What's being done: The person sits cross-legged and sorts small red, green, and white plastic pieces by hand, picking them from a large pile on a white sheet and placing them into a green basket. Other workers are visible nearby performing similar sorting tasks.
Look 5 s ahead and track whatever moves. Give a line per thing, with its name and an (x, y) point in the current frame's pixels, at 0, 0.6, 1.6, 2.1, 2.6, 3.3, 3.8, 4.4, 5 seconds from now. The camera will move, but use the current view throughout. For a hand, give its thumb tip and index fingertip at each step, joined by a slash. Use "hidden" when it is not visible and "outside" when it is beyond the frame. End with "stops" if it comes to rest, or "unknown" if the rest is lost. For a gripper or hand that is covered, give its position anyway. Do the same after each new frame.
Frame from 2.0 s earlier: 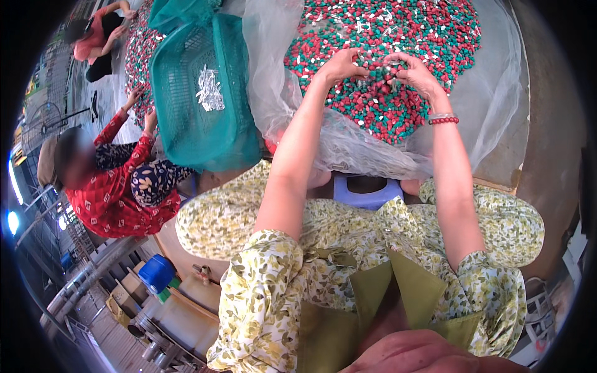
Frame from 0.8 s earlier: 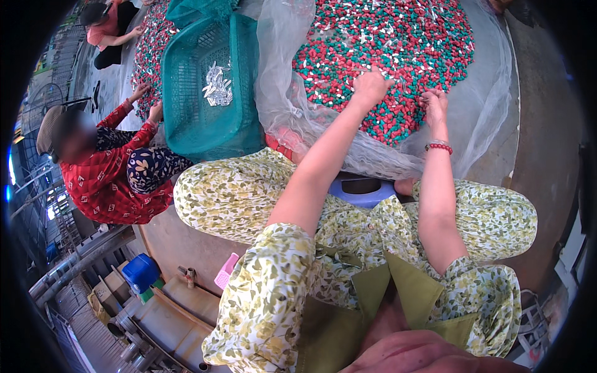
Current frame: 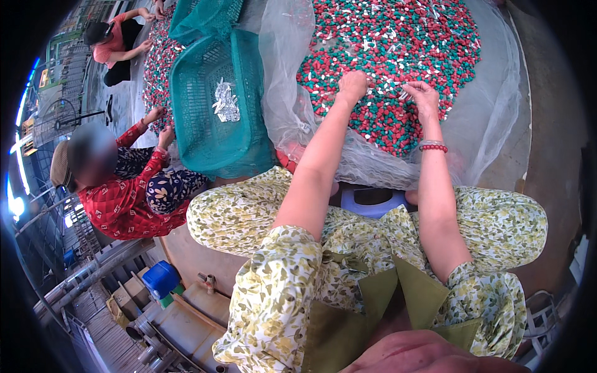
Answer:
bunch of small silvery-white pieces: hidden (365, 78) (363, 101) (360, 99) (348, 83) (296, 61) hidden hidden hidden
left hand: (370, 82)/(360, 81) (366, 81)/(358, 80) (368, 98)/(370, 106) (360, 100)/(355, 95) (360, 82)/(350, 92) (292, 47)/(292, 54) (320, 65)/(323, 62) (271, 55)/(270, 53) (366, 52)/(362, 46)
right hand: (404, 86)/(408, 84) (438, 76)/(431, 67) (403, 94)/(405, 97) (438, 78)/(429, 75) (432, 70)/(431, 60) (433, 65)/(430, 56) (429, 67)/(429, 58) (436, 70)/(434, 62) (424, 85)/(427, 72)

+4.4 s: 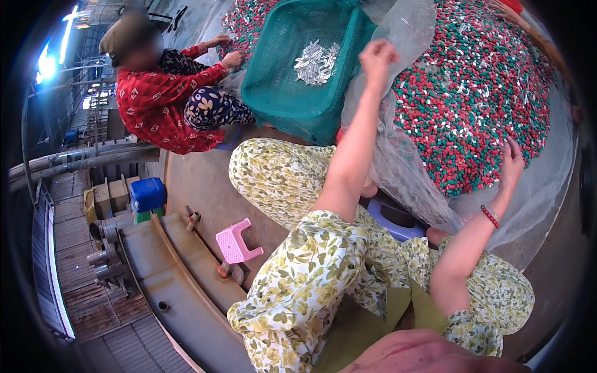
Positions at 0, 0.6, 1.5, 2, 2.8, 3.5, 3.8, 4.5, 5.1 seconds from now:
left hand: (391, 48)/(390, 45) (461, 96)/(460, 89) (456, 127)/(462, 112) (442, 127)/(450, 116) (445, 118)/(446, 102) (447, 118)/(437, 89) (443, 115)/(429, 85) (430, 121)/(426, 120) (425, 108)/(426, 103)
right hand: (508, 145)/(509, 138) (492, 150)/(499, 142) (469, 132)/(470, 113) (470, 148)/(475, 134) (460, 144)/(461, 142) (480, 154)/(481, 148) (471, 144)/(469, 136) (482, 134)/(483, 125) (481, 140)/(481, 133)

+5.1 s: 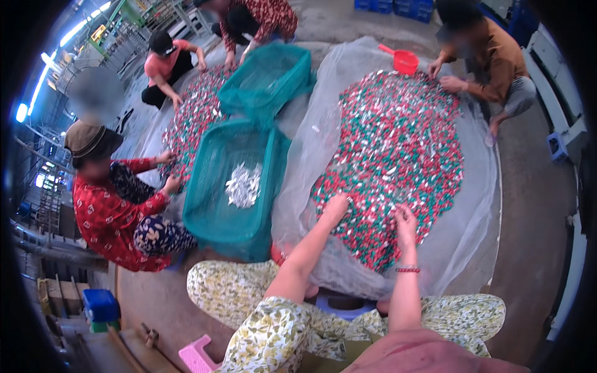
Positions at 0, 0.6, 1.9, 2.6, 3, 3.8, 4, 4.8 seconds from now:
bunch of small silvery-white pieces: hidden (347, 197) (386, 176) (392, 174) (390, 180) (362, 209) (362, 213) (371, 198)
left hand: (343, 204)/(343, 199) (337, 194)/(344, 195) (385, 191)/(381, 185) (388, 176)/(386, 164) (386, 180)/(385, 175) (364, 213)/(369, 211) (369, 211)/(370, 216) (371, 207)/(369, 200)
right hand: (397, 212)/(396, 206) (378, 207)/(384, 193) (451, 203)/(454, 196) (459, 174)/(466, 171) (419, 180)/(428, 173) (392, 212)/(388, 207) (397, 212)/(392, 208) (402, 191)/(400, 190)

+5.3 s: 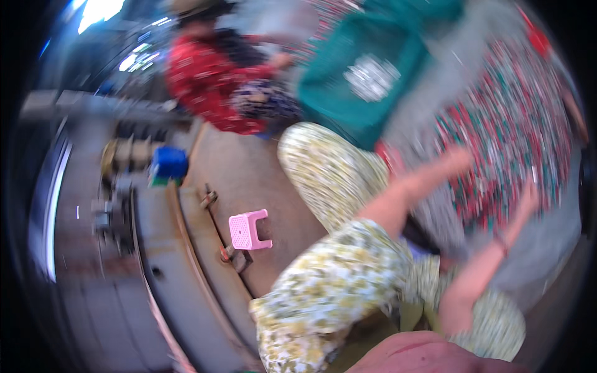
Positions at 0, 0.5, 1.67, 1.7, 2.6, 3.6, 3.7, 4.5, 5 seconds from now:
bunch of small silvery-white pieces: (473, 149) (465, 150) (465, 168) (482, 176) hidden hidden hidden hidden hidden
bunch of small silvery-white pieces: hidden hidden hidden hidden hidden hidden (474, 128) (467, 111) hidden
left hand: (461, 165)/(459, 163) (463, 163)/(463, 151) (465, 175)/(463, 169) (471, 176)/(469, 172) (414, 103)/(430, 90) (479, 144)/(481, 133) (473, 140)/(475, 129) (451, 97)/(468, 99) (446, 94)/(461, 91)
right hand: (527, 176)/(526, 170) (528, 176)/(532, 166) (497, 172)/(496, 173) (502, 175)/(500, 175) (512, 160)/(511, 151) (497, 162)/(500, 146) (492, 161)/(493, 151) (487, 120)/(486, 110) (509, 119)/(512, 105)

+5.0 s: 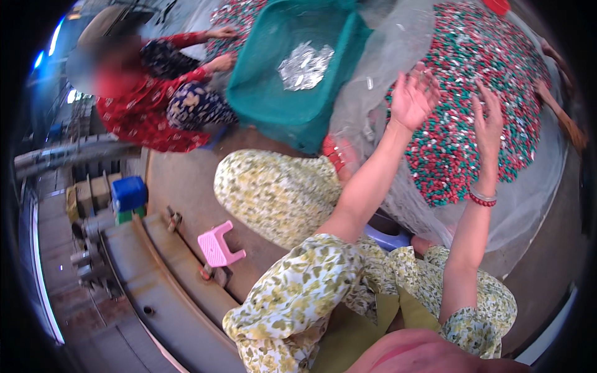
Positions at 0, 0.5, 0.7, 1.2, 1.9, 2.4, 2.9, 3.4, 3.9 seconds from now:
left hand: (403, 74)/(421, 69) (393, 72)/(381, 65) (363, 91)/(359, 86) (371, 90)/(370, 83) (431, 84)/(431, 85) (405, 54)/(400, 46) (445, 93)/(446, 88) (443, 112)/(446, 106) (448, 123)/(447, 115)
right hand: (479, 99)/(482, 83) (503, 136)/(510, 126) (495, 132)/(501, 121) (486, 120)/(488, 107) (486, 107)/(489, 95) (510, 165)/(514, 162) (476, 139)/(481, 135) (474, 137)/(480, 129) (457, 123)/(459, 113)

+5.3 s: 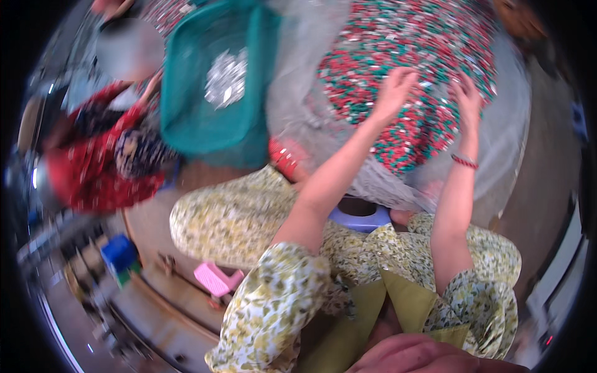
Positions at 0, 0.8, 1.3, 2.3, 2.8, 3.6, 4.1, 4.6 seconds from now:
bunch of small silvery-white pieces: hidden hidden (389, 77) (357, 63) (386, 94) (377, 86) (389, 80) (419, 114)
left hand: (413, 78)/(415, 75) (394, 88)/(397, 81) (387, 79)/(389, 70) (356, 57)/(352, 48) (381, 84)/(375, 79) (378, 84)/(370, 80) (387, 86)/(382, 88) (419, 111)/(415, 115)
right hand: (453, 83)/(456, 72) (431, 96)/(432, 92) (409, 78)/(404, 72) (431, 76)/(438, 75) (418, 99)/(413, 93) (442, 112)/(435, 102) (429, 129)/(434, 122) (441, 119)/(441, 115)

